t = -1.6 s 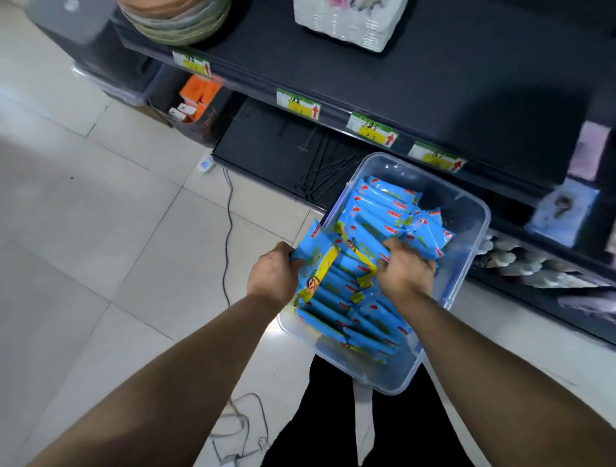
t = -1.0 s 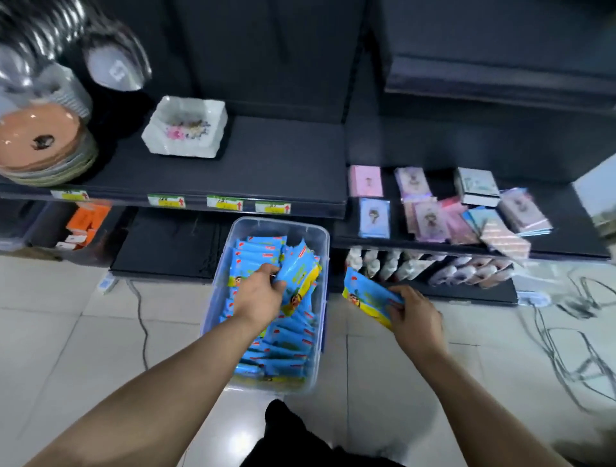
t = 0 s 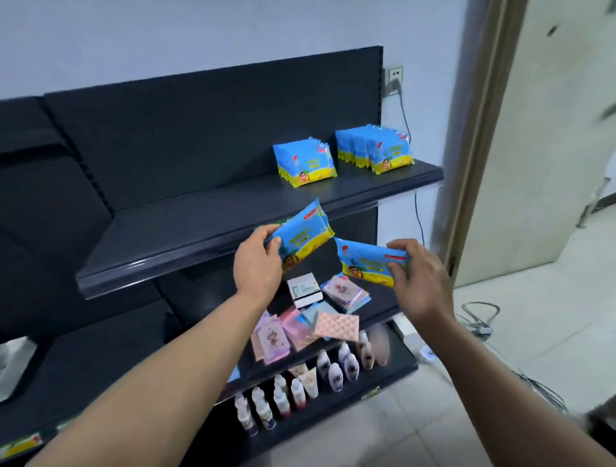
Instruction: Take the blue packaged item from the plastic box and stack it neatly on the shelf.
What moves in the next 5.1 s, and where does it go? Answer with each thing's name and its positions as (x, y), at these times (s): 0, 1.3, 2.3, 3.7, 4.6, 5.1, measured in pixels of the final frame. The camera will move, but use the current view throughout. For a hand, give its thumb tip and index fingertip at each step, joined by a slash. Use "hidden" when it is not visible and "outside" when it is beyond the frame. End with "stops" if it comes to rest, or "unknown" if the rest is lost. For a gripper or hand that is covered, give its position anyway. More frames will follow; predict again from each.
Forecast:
blue and yellow wipes pack: (302, 234) (317, 148) (328, 151) hidden hidden hidden
blue and yellow wipes pack: (370, 263) (316, 170) (320, 164) stops
blue and yellow wipes pack: hidden hidden hidden hidden outside (97, 458)
left hand: (273, 236)/(278, 226) (311, 168)/(291, 166) (279, 182)/(274, 180) outside outside outside
right hand: (394, 264)/(390, 247) (327, 158)/(332, 143) (306, 176)/(300, 174) (89, 462)/(86, 459) outside (109, 457)/(117, 447)

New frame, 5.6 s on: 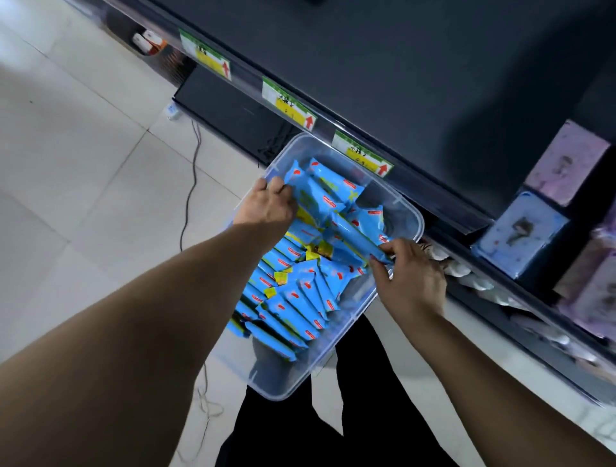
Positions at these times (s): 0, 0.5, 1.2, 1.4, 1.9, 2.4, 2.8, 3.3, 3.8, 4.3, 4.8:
blue and yellow wipes pack: (307, 197) (274, 227) outside outside hidden hidden hidden hidden hidden hidden hidden
blue and yellow wipes pack: (358, 240) (370, 255) outside outside hidden hidden hidden hidden hidden hidden hidden
left hand: (283, 207)/(289, 196) (243, 249)/(239, 224) outside unknown
right hand: (373, 258)/(384, 253) (395, 279)/(407, 264) outside outside unknown

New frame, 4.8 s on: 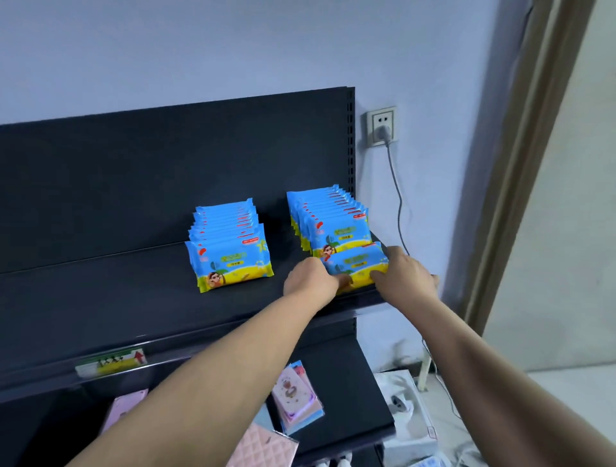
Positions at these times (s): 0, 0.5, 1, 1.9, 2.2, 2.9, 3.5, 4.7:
blue and yellow wipes pack: (356, 266) (348, 240) (347, 238) hidden hidden hidden hidden hidden
left hand: (350, 273)/(325, 276) (324, 249)/(309, 236) (321, 246)/(306, 242) outside unknown
right hand: (384, 272)/(388, 256) (356, 259)/(365, 230) (353, 256)/(351, 247) outside outside outside outside outside

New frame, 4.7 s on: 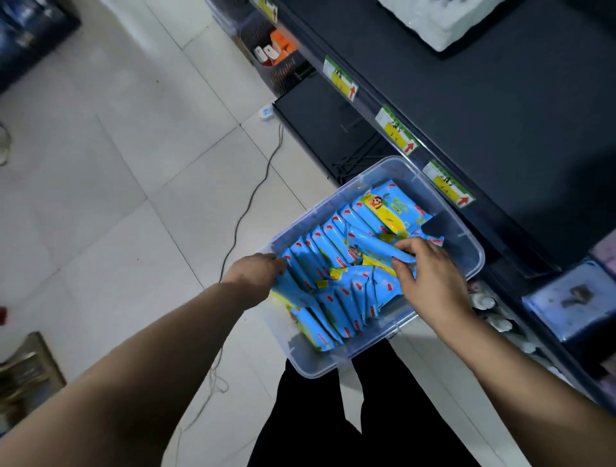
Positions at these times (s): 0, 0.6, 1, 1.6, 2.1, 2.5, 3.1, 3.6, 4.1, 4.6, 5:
blue and yellow wipes pack: (291, 288) (329, 347) hidden hidden hidden hidden hidden hidden hidden hidden hidden
blue and yellow wipes pack: (381, 251) (459, 379) hidden hidden hidden hidden hidden hidden hidden hidden hidden
left hand: (273, 277)/(280, 269) (323, 261)/(325, 250) outside unknown
right hand: (396, 261)/(400, 250) (500, 390)/(508, 367) unknown

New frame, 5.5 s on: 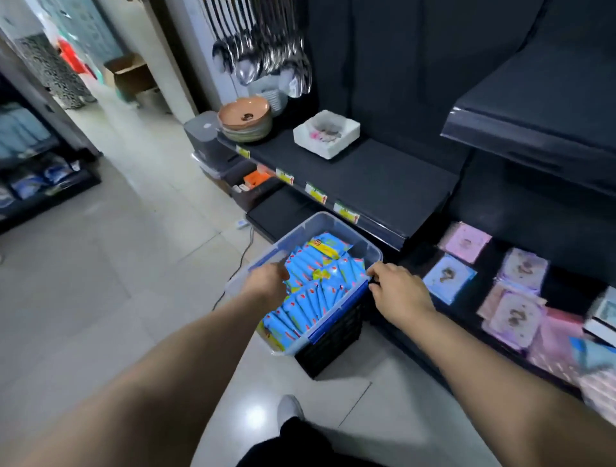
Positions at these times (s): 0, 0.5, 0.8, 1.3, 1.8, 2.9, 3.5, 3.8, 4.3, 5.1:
blue and yellow wipes pack: hidden hidden hidden (294, 318) (259, 285) (244, 268) (282, 258) (371, 266) outside outside
blue and yellow wipes pack: hidden hidden hidden (307, 288) (300, 296) (294, 275) (355, 309) (461, 369) outside outside
left hand: (279, 281)/(286, 272) (269, 290)/(275, 291) (284, 297)/(289, 288) (285, 308)/(289, 303) (248, 288)/(241, 288) (232, 264)/(226, 268) (271, 245)/(257, 253) (358, 241)/(339, 248) outside outside
right hand: (372, 280)/(368, 269) (329, 294)/(329, 291) (328, 294)/(326, 292) (330, 292)/(327, 293) (319, 301)/(316, 296) (310, 279)/(310, 271) (375, 338)/(384, 316) (503, 411)/(516, 377) outside outside

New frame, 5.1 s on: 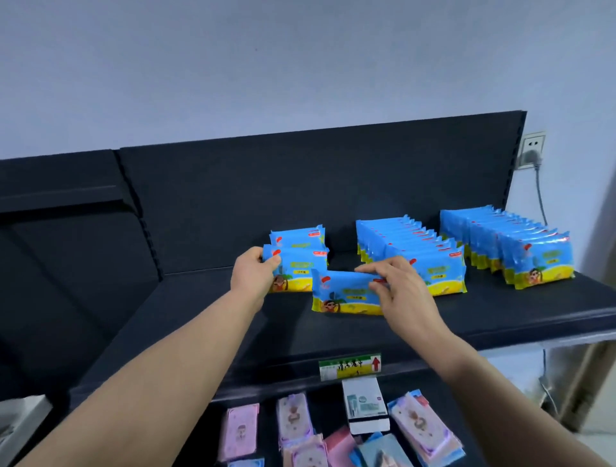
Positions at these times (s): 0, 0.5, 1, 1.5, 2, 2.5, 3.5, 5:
blue and yellow wipes pack: (295, 269) (303, 249) (297, 236) (299, 236) hidden hidden hidden hidden
blue and yellow wipes pack: (349, 293) (311, 267) (298, 251) (299, 252) (301, 254) (301, 254) hidden hidden
left hand: (274, 253)/(275, 256) (282, 249)/(276, 251) (297, 261)/(271, 249) (293, 261)/(265, 251) (246, 318)/(255, 308) outside outside outside
right hand: (374, 279)/(357, 267) (331, 257)/(318, 249) (310, 248)/(328, 220) (319, 262)/(341, 239) (293, 316)/(287, 306) outside outside outside

